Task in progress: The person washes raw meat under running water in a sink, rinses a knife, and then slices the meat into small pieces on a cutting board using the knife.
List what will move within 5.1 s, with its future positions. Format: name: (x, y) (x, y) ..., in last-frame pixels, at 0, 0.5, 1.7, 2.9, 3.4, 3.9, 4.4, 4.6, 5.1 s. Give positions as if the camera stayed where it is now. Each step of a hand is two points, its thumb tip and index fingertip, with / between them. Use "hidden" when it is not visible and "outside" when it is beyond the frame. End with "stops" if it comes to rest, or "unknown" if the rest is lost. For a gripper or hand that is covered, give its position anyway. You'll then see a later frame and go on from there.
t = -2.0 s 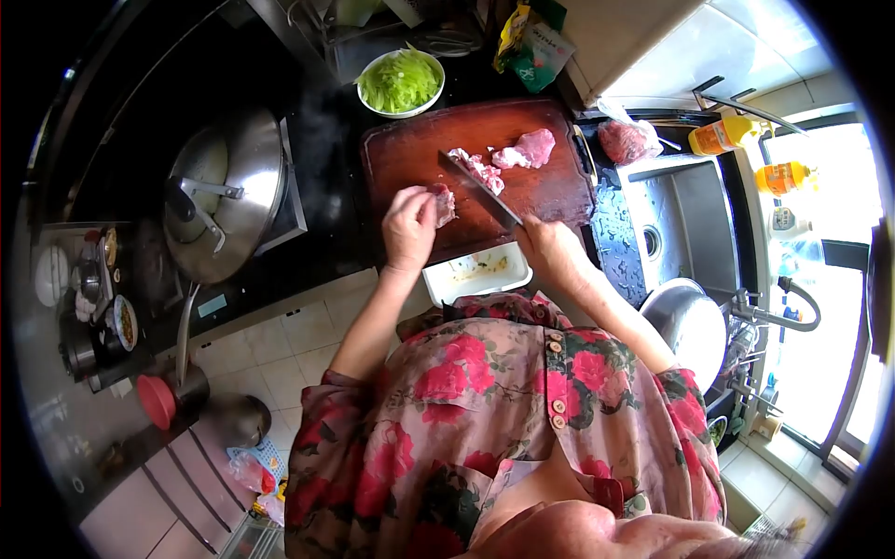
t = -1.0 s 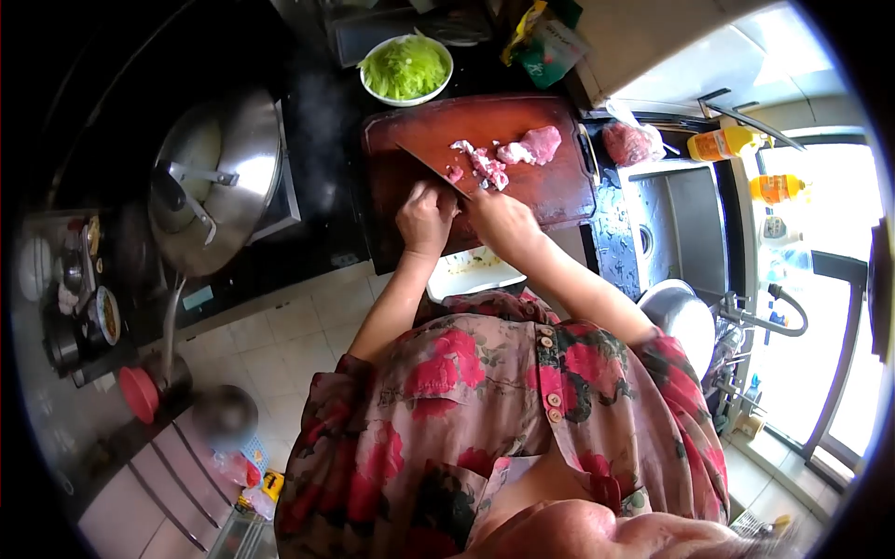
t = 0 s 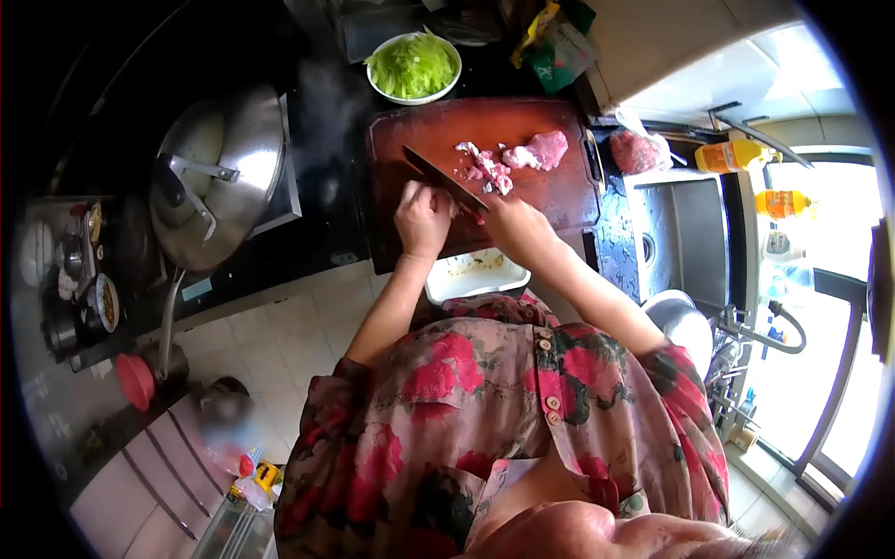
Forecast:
steel cleaver: (445, 179) (478, 182) (437, 155) (417, 138) (462, 182) (479, 164) (447, 155) (477, 178) (490, 192)
left hand: (441, 190)/(438, 195) (443, 203)/(426, 187) (447, 185)/(444, 187) (449, 185)/(446, 186) (442, 182)/(440, 182) (449, 187)/(442, 177) (459, 194)/(450, 191) stops
right hand: (488, 220)/(489, 215) (513, 215)/(518, 223) (485, 207)/(488, 204) (469, 194)/(469, 192) (501, 222)/(508, 220) (514, 204)/(523, 208) (495, 209)/(497, 210) (511, 216)/(514, 220) (530, 240)/(538, 241)

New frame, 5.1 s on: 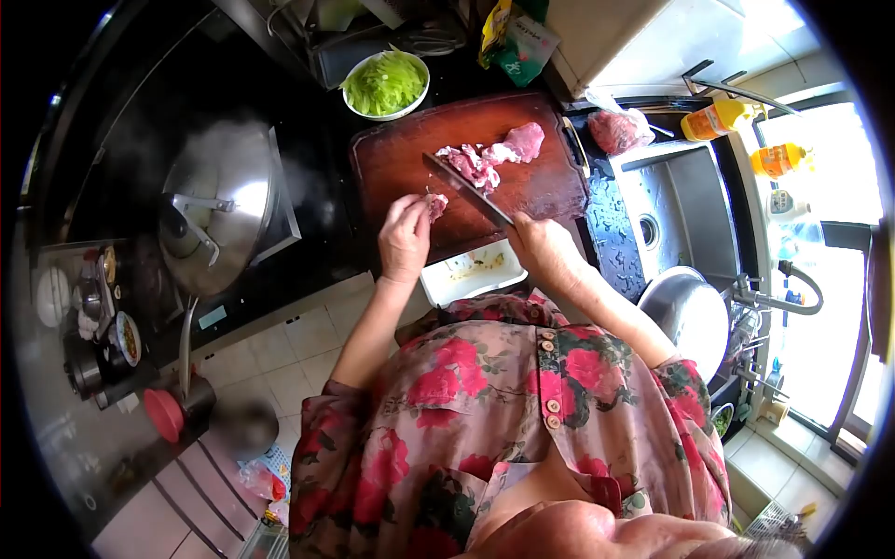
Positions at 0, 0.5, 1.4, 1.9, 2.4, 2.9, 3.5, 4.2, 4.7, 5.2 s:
steel cleaver: (467, 190) (417, 168) (448, 195) (448, 172) (412, 161) (413, 177) (457, 181) (474, 178) (437, 169) (457, 187)
left hand: (427, 207)/(426, 199) (437, 205)/(433, 201) (426, 198)/(419, 195) (427, 196)/(424, 197) (433, 201)/(428, 201) (429, 201)/(426, 204) (427, 213)/(406, 207) (420, 199)/(417, 192) (443, 192)/(441, 194) (438, 191)/(437, 192)
right hand: (512, 231)/(522, 231) (462, 212)/(469, 214) (500, 232)/(506, 233) (484, 204)/(496, 210) (461, 200)/(466, 200) (457, 213)/(465, 213) (500, 206)/(512, 210) (514, 220)/(522, 224) (475, 202)/(484, 203) (495, 212)/(508, 216)

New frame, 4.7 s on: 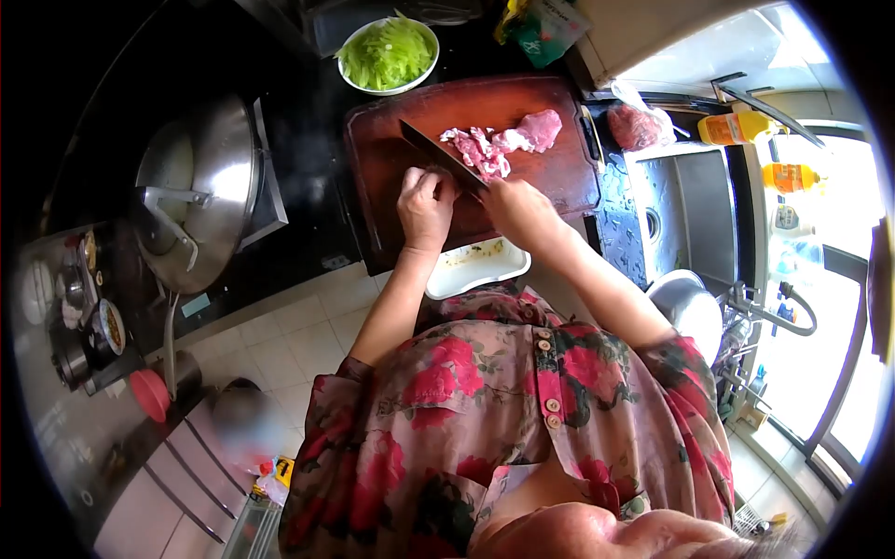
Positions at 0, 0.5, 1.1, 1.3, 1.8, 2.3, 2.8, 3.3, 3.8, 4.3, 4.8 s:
steel cleaver: (443, 155) (466, 178) (461, 175) (412, 139) (495, 161) (468, 170) (441, 165) (460, 178) (462, 156) (455, 143) (435, 148)
left hand: (449, 181)/(447, 183) (443, 180)/(442, 181) (442, 179)/(441, 181) (449, 181)/(447, 184) (427, 190)/(432, 175) (434, 177)/(433, 172) (438, 172)/(434, 166) (435, 171)/(433, 167) (435, 168)/(430, 167) (436, 171)/(429, 165) (434, 172)/(431, 173)
right hand: (485, 195)/(493, 196) (507, 209)/(520, 214) (506, 202)/(515, 204) (460, 176)/(472, 178) (533, 198)/(539, 205) (514, 217)/(525, 220) (491, 218)/(498, 217) (504, 224)/(513, 224) (510, 207)/(513, 204) (496, 192)/(501, 193) (483, 191)/(487, 190)

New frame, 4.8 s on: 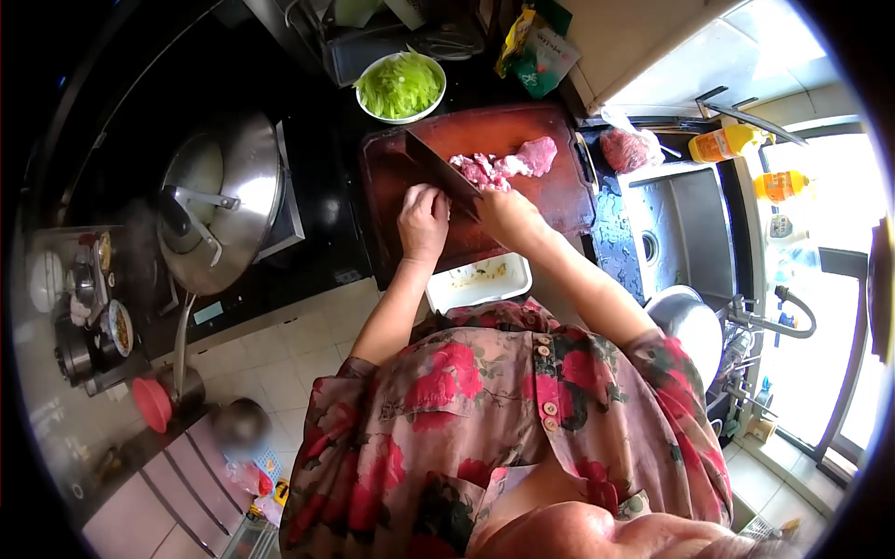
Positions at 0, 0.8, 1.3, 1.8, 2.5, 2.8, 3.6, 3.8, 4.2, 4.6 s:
steel cleaver: (442, 172) (463, 203) (460, 201) (465, 195) (472, 206) (491, 186) (471, 204) (440, 176) (461, 198) (461, 179)
small piece of raw meat: (438, 198) (439, 204) (440, 205) (442, 210) (438, 216) (438, 225) (442, 201) stops
left hand: (441, 193)/(438, 194) (440, 197)/(435, 199) (436, 197)/(431, 199) (436, 197)/(429, 200) (433, 204)/(425, 192) (446, 228)/(434, 216) (448, 198)/(447, 195) (447, 202)/(446, 201) (443, 196)/(438, 195) (441, 195)/(441, 197)
right hand: (485, 211)/(489, 211) (503, 233)/(511, 236) (502, 231)/(511, 235) (500, 222)/(504, 224) (507, 229)/(512, 233) (521, 221)/(531, 229) (516, 240)/(521, 242) (485, 219)/(489, 220) (509, 234)/(513, 231) (504, 217)/(508, 217)

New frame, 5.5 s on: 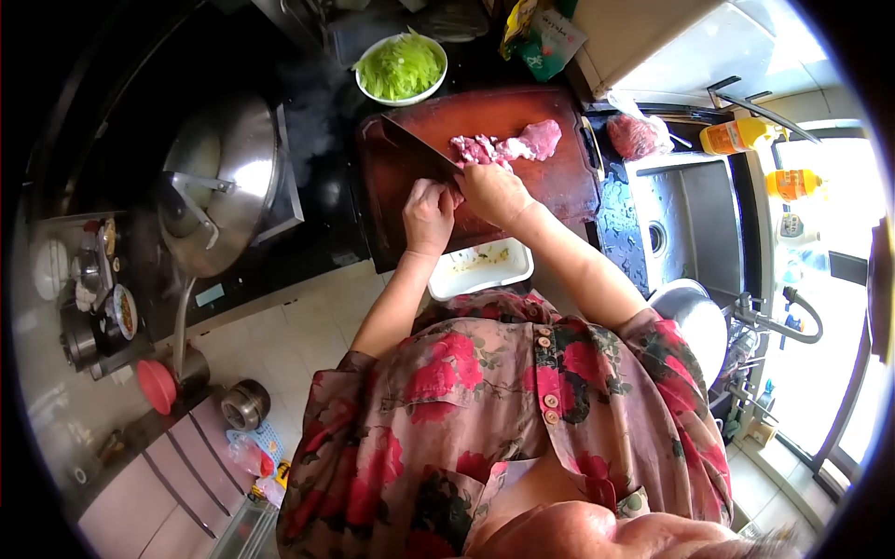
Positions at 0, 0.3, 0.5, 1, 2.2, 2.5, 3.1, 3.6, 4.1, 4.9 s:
steel cleaver: (421, 147) (487, 168) (481, 163) (464, 188) (458, 186) (407, 148) (499, 170) (467, 189) (456, 173) (417, 164)
small piece of raw meat: (452, 194) (449, 198) (444, 189) (436, 184) (440, 190) (437, 189) (438, 182) (437, 186) (436, 181) (434, 190)
right hand: (469, 182)/(477, 187) (522, 194)/(532, 199) (522, 196)/(530, 202) (509, 225)/(520, 226) (506, 210)/(516, 213) (464, 187)/(467, 186) (532, 203)/(540, 210) (513, 226)/(523, 226) (509, 214)/(514, 210) (475, 198)/(479, 199)

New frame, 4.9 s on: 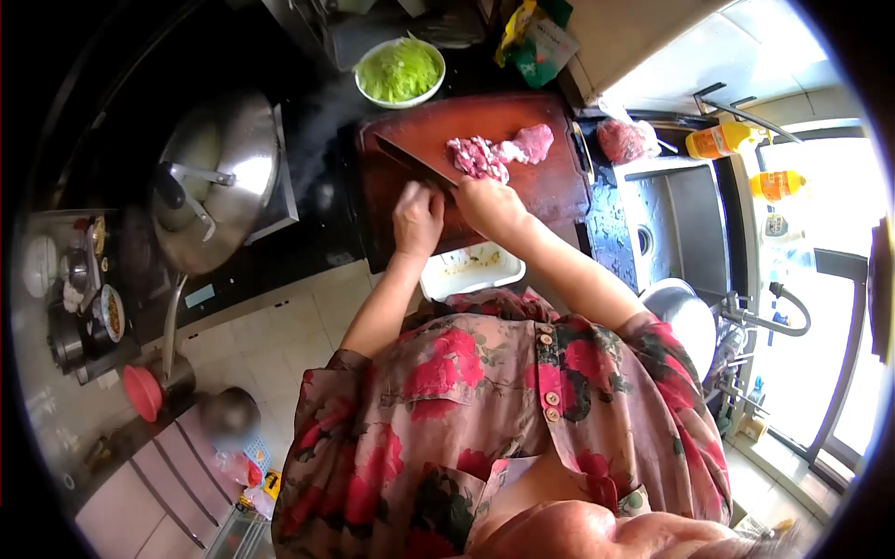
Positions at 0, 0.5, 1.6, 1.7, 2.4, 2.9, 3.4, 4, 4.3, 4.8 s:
steel cleaver: (415, 164) (437, 181) (404, 164) (408, 164) (461, 192) (449, 171) (423, 166) (430, 172) (439, 191) (443, 196)
small piece of raw meat: (431, 190) (425, 191) (430, 195) (435, 199) (436, 197) (435, 201) (436, 205) (430, 208) stops
right hand: (471, 198)/(475, 199) (479, 206)/(488, 208) (458, 198)/(462, 197) (459, 201)/(462, 200) (508, 219)/(520, 221) (488, 205)/(497, 203) (467, 197)/(478, 201) (475, 199)/(483, 200) (480, 210)/(490, 212) (492, 217)/(500, 221)

